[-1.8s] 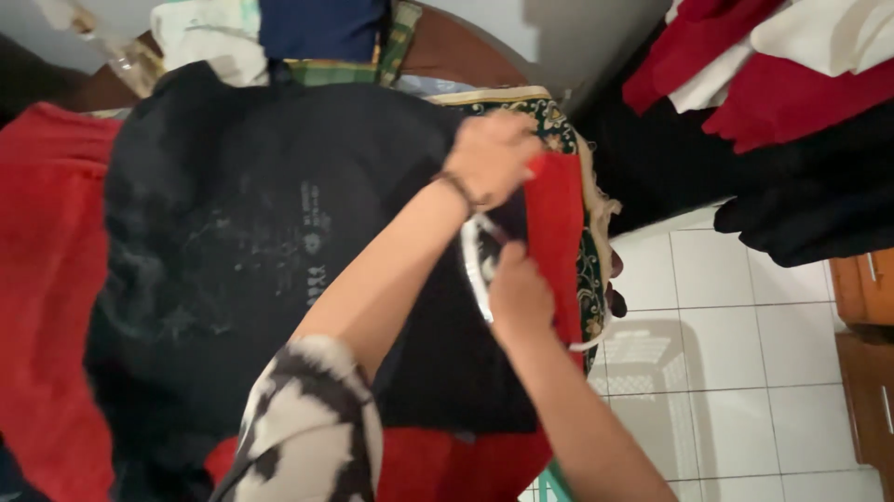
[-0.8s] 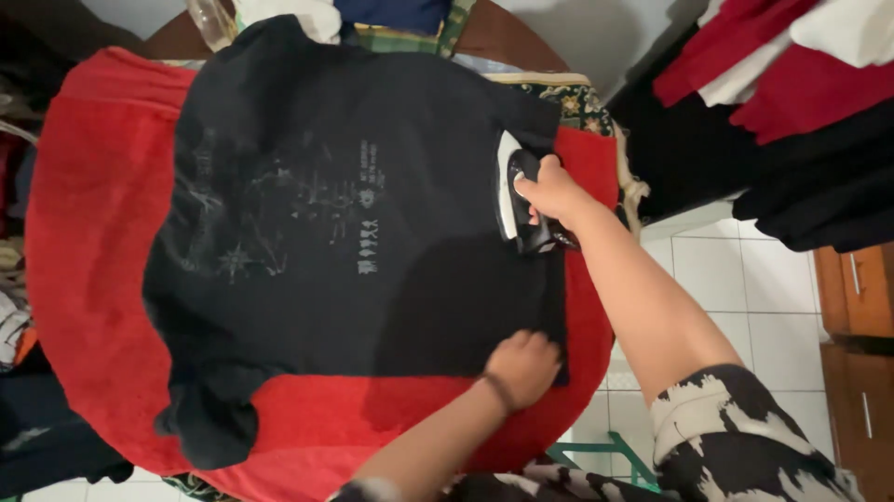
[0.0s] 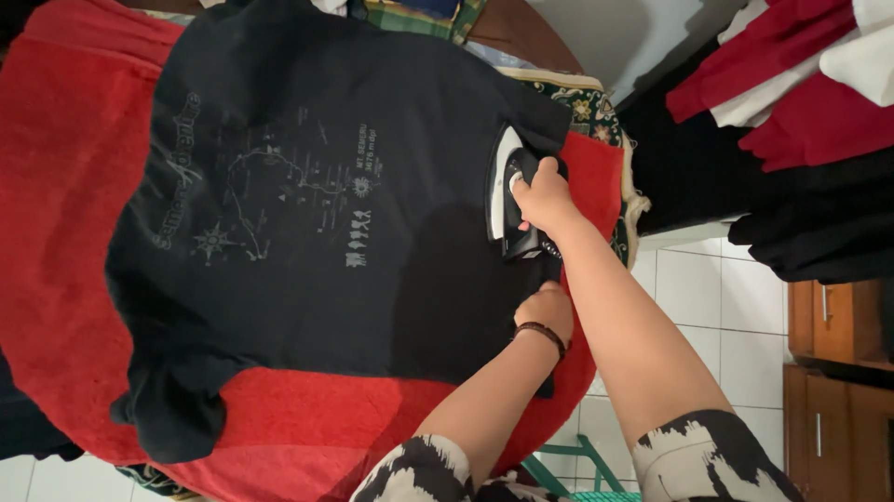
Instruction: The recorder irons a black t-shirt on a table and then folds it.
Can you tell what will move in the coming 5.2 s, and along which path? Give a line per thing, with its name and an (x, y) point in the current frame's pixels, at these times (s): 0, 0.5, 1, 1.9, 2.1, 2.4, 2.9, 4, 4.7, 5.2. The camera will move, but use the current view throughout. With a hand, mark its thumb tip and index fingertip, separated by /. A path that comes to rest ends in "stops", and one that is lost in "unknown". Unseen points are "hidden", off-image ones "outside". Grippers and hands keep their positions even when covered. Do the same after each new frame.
black t-shirt: (339, 206) (338, 208) (342, 211) (342, 211) (342, 211) (342, 211) (342, 211) (342, 211) (342, 211) (364, 204)
black and silver clothes iron: (517, 192) (515, 192) (520, 212) (550, 281) (482, 322) (528, 286) (476, 287) (471, 366) (377, 318) (290, 330)
left hand: (558, 305)/(543, 299) (568, 301)/(548, 298) (574, 396)/(583, 373) (276, 358)/(232, 313) (270, 363)/(228, 316) (252, 362)/(231, 314) (205, 354)/(211, 316) (193, 378)/(198, 322) (185, 332)/(146, 312) (150, 282)/(147, 285)
right hand: (517, 179)/(537, 176) (519, 180)/(539, 173) (526, 204)/(550, 191) (559, 277)/(589, 269) (508, 322)/(524, 301) (544, 286)/(560, 268) (507, 285)/(500, 276) (505, 368)/(498, 353) (403, 324)/(398, 312) (319, 320)/(309, 308)

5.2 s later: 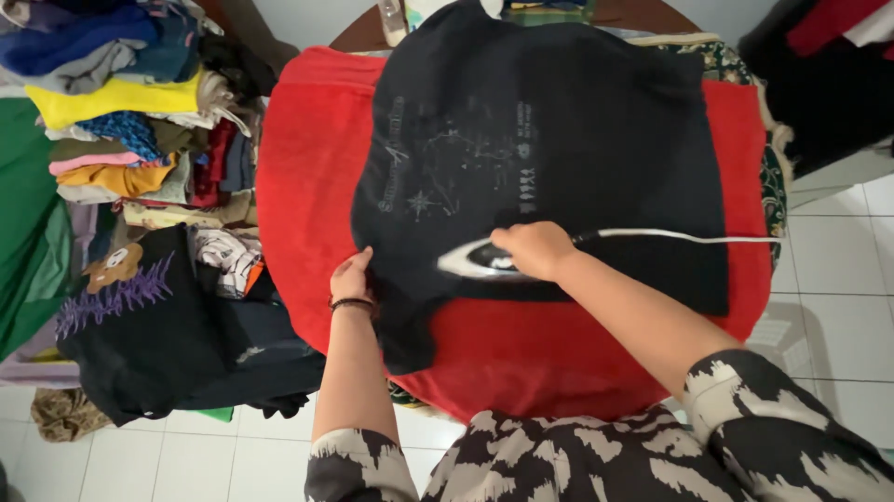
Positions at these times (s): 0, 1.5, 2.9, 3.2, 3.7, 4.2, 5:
black and silver clothes iron: (492, 261) (539, 246) (688, 177) (584, 254) (701, 253) (589, 243) (658, 214)
left hand: (369, 249)/(363, 255) (362, 258)/(351, 263) (337, 267)/(338, 267) (333, 265)/(331, 268) (342, 269)/(321, 275) (388, 330)/(383, 333) (537, 247)/(532, 227)
right hand: (514, 250)/(505, 242) (562, 235)/(558, 230) (700, 171)/(716, 161) (612, 251)/(610, 246) (719, 250)/(723, 236) (627, 238)/(621, 232) (684, 207)/(687, 186)

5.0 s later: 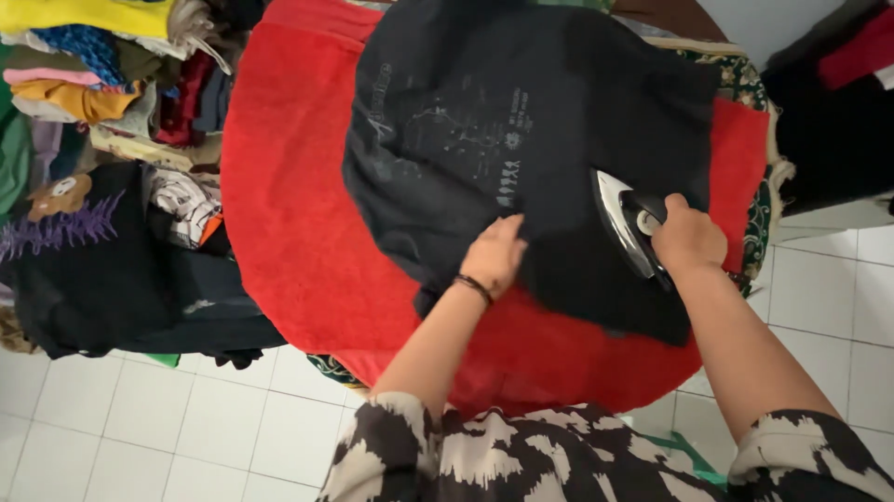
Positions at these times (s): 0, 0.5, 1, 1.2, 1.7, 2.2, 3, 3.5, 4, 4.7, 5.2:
black and silver clothes iron: (637, 227) (590, 214) (603, 213) (603, 213) (603, 213) (603, 213) (603, 213) (603, 213) (600, 207) (600, 215) (453, 311)
left hand: (510, 243)/(509, 222) (430, 291)/(397, 276) (412, 315)/(406, 325) (403, 269)/(390, 274) (408, 290)/(414, 296) (455, 363)/(437, 334) (374, 261)/(362, 265) (394, 263)/(376, 269) (375, 212)/(336, 206) (465, 186)/(459, 182) (381, 173)/(378, 168)
right hand: (664, 225)/(671, 203) (615, 205)/(618, 183) (467, 292)/(486, 282) (461, 273)/(480, 266) (472, 280)/(464, 279) (487, 306)/(479, 304) (488, 239)/(494, 246) (474, 283)/(483, 270) (629, 214)/(646, 196) (619, 216)/(634, 199) (477, 323)/(476, 303)

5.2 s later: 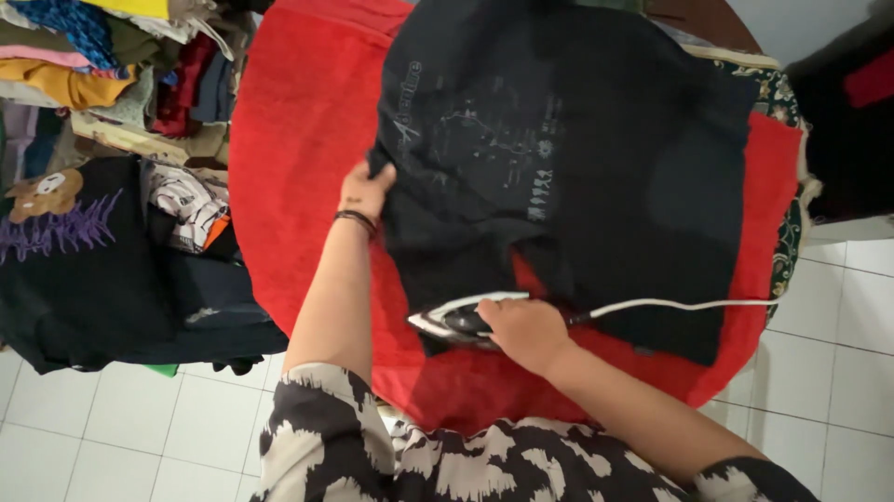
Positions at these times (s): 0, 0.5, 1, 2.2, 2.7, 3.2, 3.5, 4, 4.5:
black t-shirt: (559, 167) (564, 166) (563, 171) (534, 164) (499, 220) (546, 195) (547, 192) (525, 199) (510, 248)
black and silver clothes iron: (468, 321) (448, 257) (451, 258) (833, 170) (786, 135) (782, 150) (797, 150) (815, 137) (815, 137)
left hand: (395, 170)/(391, 164) (382, 148)/(386, 131) (387, 163)/(390, 154) (304, 285)/(300, 273) (322, 311)/(331, 295) (439, 228)/(437, 237) (409, 225)/(411, 231) (298, 219)/(310, 222) (211, 301)/(215, 306)
right hand: (492, 334)/(493, 314) (461, 262)/(473, 246) (469, 260)/(479, 247) (809, 198)/(824, 194) (749, 174)/(772, 165) (724, 192)/(747, 186) (732, 208)/(769, 190) (640, 322)/(662, 309) (726, 429)/(704, 402)

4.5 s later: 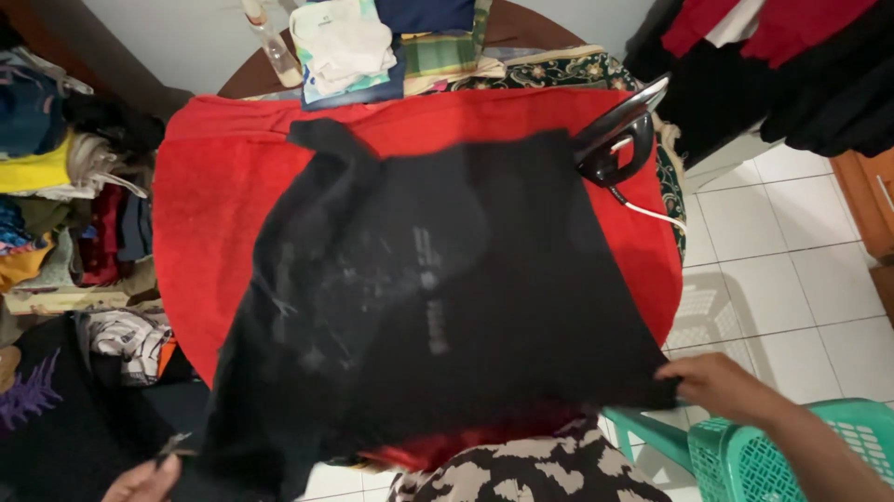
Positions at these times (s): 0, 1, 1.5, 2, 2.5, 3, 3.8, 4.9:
black t-shirt: (433, 293) (426, 234) (448, 211) (371, 128) (416, 234) (425, 258) (423, 267) (418, 256)
left hand: (168, 449)/(174, 452) (118, 287)/(117, 271) (20, 130)/outside outside (242, 373)/(228, 360) (241, 424)/(227, 412) (326, 366)/(288, 353) (245, 315)/(220, 308)
right hand: (684, 387)/(658, 368) (733, 210)/(725, 181) (783, 91)/(778, 75) (770, 182)/(763, 179) (634, 284)/(638, 279) (650, 307)/(660, 304) (308, 243)/(302, 222) (437, 217)/(427, 212)

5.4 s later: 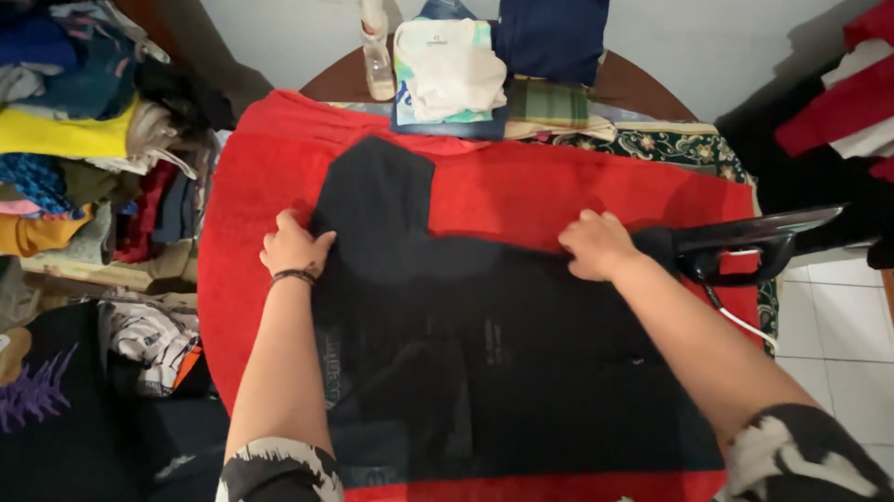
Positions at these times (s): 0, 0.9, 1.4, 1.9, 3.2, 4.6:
black t-shirt: (496, 349) (488, 412) (487, 408) (484, 404) (503, 410) (502, 409)
left hand: (333, 238)/(295, 216) (268, 332)/(276, 322) (269, 403)/(275, 390) (279, 339)/(259, 347) (295, 322)/(286, 319) (318, 374)/(309, 362)
right hand: (577, 265)/(570, 252) (722, 369)/(722, 374) (695, 393)/(706, 387) (721, 351)/(731, 352) (373, 448)/(369, 436) (439, 432)/(435, 431)

